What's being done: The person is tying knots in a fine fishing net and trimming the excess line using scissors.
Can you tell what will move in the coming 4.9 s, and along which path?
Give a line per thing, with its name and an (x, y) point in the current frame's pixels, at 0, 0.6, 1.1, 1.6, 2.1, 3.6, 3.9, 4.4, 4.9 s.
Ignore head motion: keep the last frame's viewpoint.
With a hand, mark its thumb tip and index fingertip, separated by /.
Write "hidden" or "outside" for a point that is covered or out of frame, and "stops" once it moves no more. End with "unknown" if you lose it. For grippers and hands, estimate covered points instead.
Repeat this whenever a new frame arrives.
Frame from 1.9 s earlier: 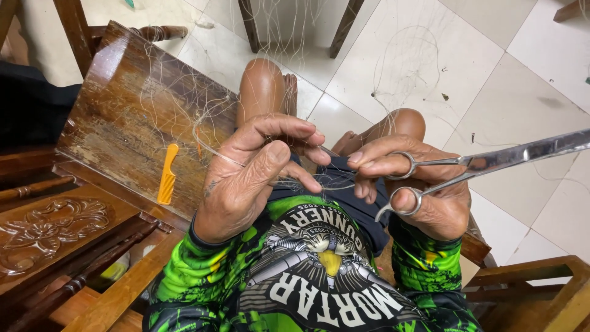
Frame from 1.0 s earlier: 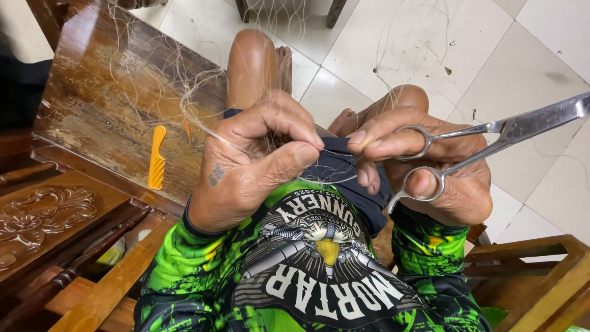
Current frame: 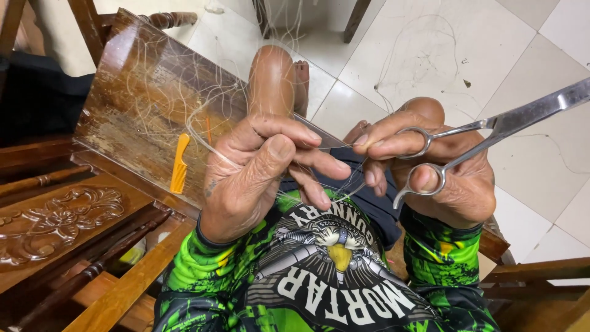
steel scissors: (502, 125) (520, 120) (516, 123) (506, 118) (511, 123) (527, 105) (509, 113) (500, 128) (496, 142)
fine nylon fishing net: (201, 140) (202, 143) (197, 143) (192, 141) (188, 142) (211, 132) (197, 137) (188, 154) (190, 152)
left hand: (286, 144)/(314, 142) (284, 139)/(315, 130) (282, 151)/(302, 153) (265, 151)/(278, 159) (270, 154)/(277, 156) (308, 168)/(317, 173) (294, 173)/(301, 179) (290, 170)/(311, 174) (296, 158)/(301, 155)
right hand: (417, 174)/(377, 149) (440, 173)/(394, 150) (444, 177)/(396, 152) (440, 176)/(398, 155) (449, 178)/(405, 157) (450, 174)/(397, 155) (433, 181)/(385, 168) (428, 188)/(389, 174) (435, 193)/(397, 186)

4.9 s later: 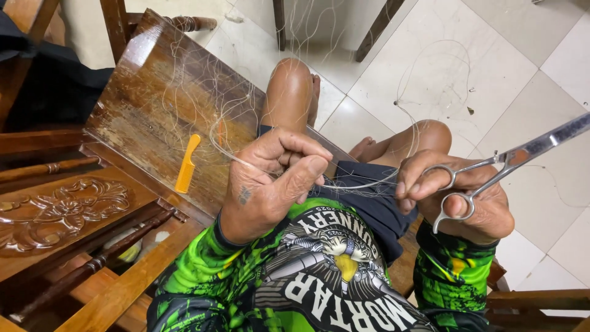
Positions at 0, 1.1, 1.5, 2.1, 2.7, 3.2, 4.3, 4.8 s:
steel scissors: (513, 159) (527, 160) (515, 164) (344, 214) (320, 192) (318, 198) (325, 187) (330, 192)
fine nylon fishing net: (219, 146) (243, 143) (244, 139) (209, 137) (193, 139) (184, 143) (190, 149) (194, 148)
left hand: (320, 160)/(324, 158) (345, 182)/(349, 185) (337, 176)/(336, 179) (301, 159)/(301, 160) (296, 169)/(296, 168) (292, 170)/(293, 169) (303, 177)/(303, 179) (308, 181)/(307, 185)
right hand: (451, 204)/(414, 195) (454, 205)/(418, 193) (434, 194)/(407, 177) (335, 240)/(331, 228) (323, 224)/(322, 213) (330, 232)/(328, 212) (328, 224)/(331, 209) (335, 226)/(339, 209)

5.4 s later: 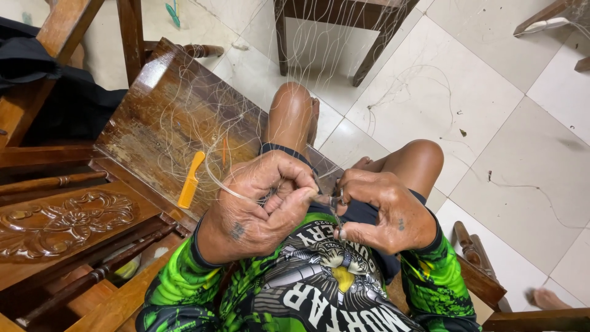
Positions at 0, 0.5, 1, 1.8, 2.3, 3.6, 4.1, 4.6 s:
steel scissors: (330, 201) (331, 197) (441, 196) (443, 190) (472, 188) (477, 212) (463, 204) (453, 202)
fine nylon fishing net: (210, 152) (208, 154) (215, 151) (220, 157) (233, 158) (250, 160) stops
left hand: (307, 189)/(308, 191) (306, 190)/(306, 189) (302, 171)/(309, 169) (292, 168)/(320, 144) (304, 172)/(324, 135) (332, 184)/(336, 176) (332, 187)/(340, 186) (344, 197)/(344, 194)
right hand: (336, 236)/(339, 216) (345, 215)/(346, 215) (374, 235)/(366, 219) (387, 223)/(382, 209) (428, 230)/(420, 223) (426, 247)/(428, 239) (420, 234)/(421, 231) (411, 229)/(409, 236)

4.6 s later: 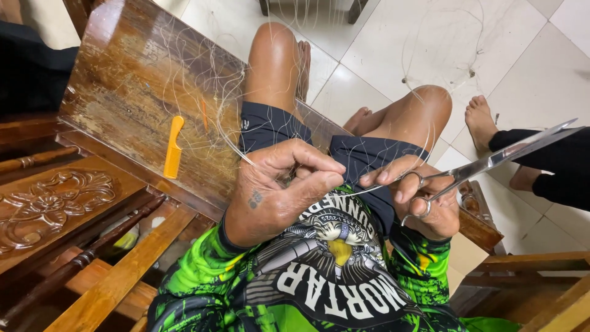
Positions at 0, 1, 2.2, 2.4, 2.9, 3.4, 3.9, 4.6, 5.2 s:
steel scissors: (468, 172) (467, 96) outside (473, 14) (415, 46) (533, 140) (483, 124) (579, 191) outside
fine nylon fishing net: (226, 140) (231, 134) (191, 137) (179, 139) (185, 154) (183, 140) (219, 128) (230, 137) (218, 133)
left hand: (339, 176)/(338, 172) (343, 169)/(332, 174) (292, 197)/(284, 185) (298, 213)/(265, 192) (314, 185)/(305, 189) (276, 172)/(277, 181) (293, 152)/(291, 162) (320, 148)/(318, 152) (344, 143)/(332, 142)
right hand: (416, 204)/(414, 210) (391, 200)/(374, 194) (476, 175)/(402, 193) (464, 198)/(398, 212) (397, 210)/(360, 208) (441, 218)/(415, 208) (428, 184)/(405, 189) (522, 235)/(478, 233) outside/(541, 247)

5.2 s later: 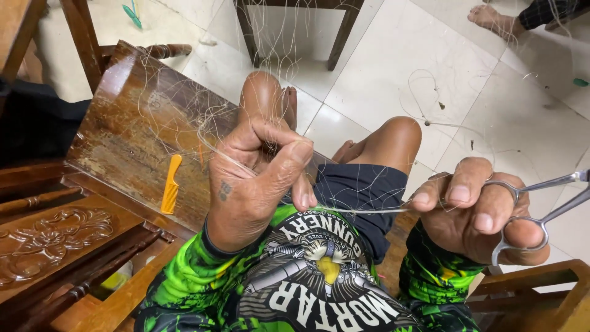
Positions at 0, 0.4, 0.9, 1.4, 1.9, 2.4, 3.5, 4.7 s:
steel scissors: (564, 196) (565, 200) (556, 190) (546, 169) (533, 167) (517, 144) (476, 179) (447, 178)
fine nylon fishing net: (212, 148) (208, 142) (210, 146) (209, 154) (218, 149) (218, 161) (219, 160) (218, 146)
left hand: (309, 149)/(300, 150) (315, 151)/(306, 156) (315, 158)/(313, 160) (320, 168)/(321, 166) (313, 158)/(320, 156) (323, 176)/(328, 141) (331, 178)/(328, 135) (319, 180)/(318, 130)
right hand: (527, 227)/(480, 228) (542, 229)/(487, 229) (529, 219)/(484, 225) (501, 204)/(463, 210) (492, 197)/(459, 206) (477, 183)/(446, 188) (433, 209)/(411, 209) (398, 224)/(370, 223)

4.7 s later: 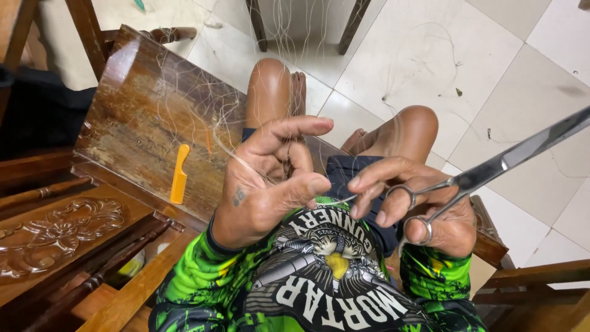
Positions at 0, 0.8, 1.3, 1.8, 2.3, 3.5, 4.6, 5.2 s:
steel scissors: (470, 180) (445, 157) (415, 188) (469, 204) (557, 219) (545, 209) (469, 183) (410, 191)
fine nylon fishing net: (219, 143) (234, 128) (230, 134) (230, 131) (229, 131) (222, 152) (215, 149) (221, 156)
left hand: (328, 180)/(327, 124) (334, 170)/(344, 128) (329, 174)/(343, 133) (322, 167)/(340, 133) (303, 160)/(328, 133) (329, 209)/(338, 145) (297, 175)/(324, 129) (318, 182)/(330, 125)
right hand: (413, 229)/(381, 224) (382, 203)/(363, 198) (367, 215)/(364, 215) (400, 235)/(393, 221) (537, 243)/(500, 241) (510, 224)/(485, 218) (398, 225)/(376, 223) (353, 194)/(324, 165)

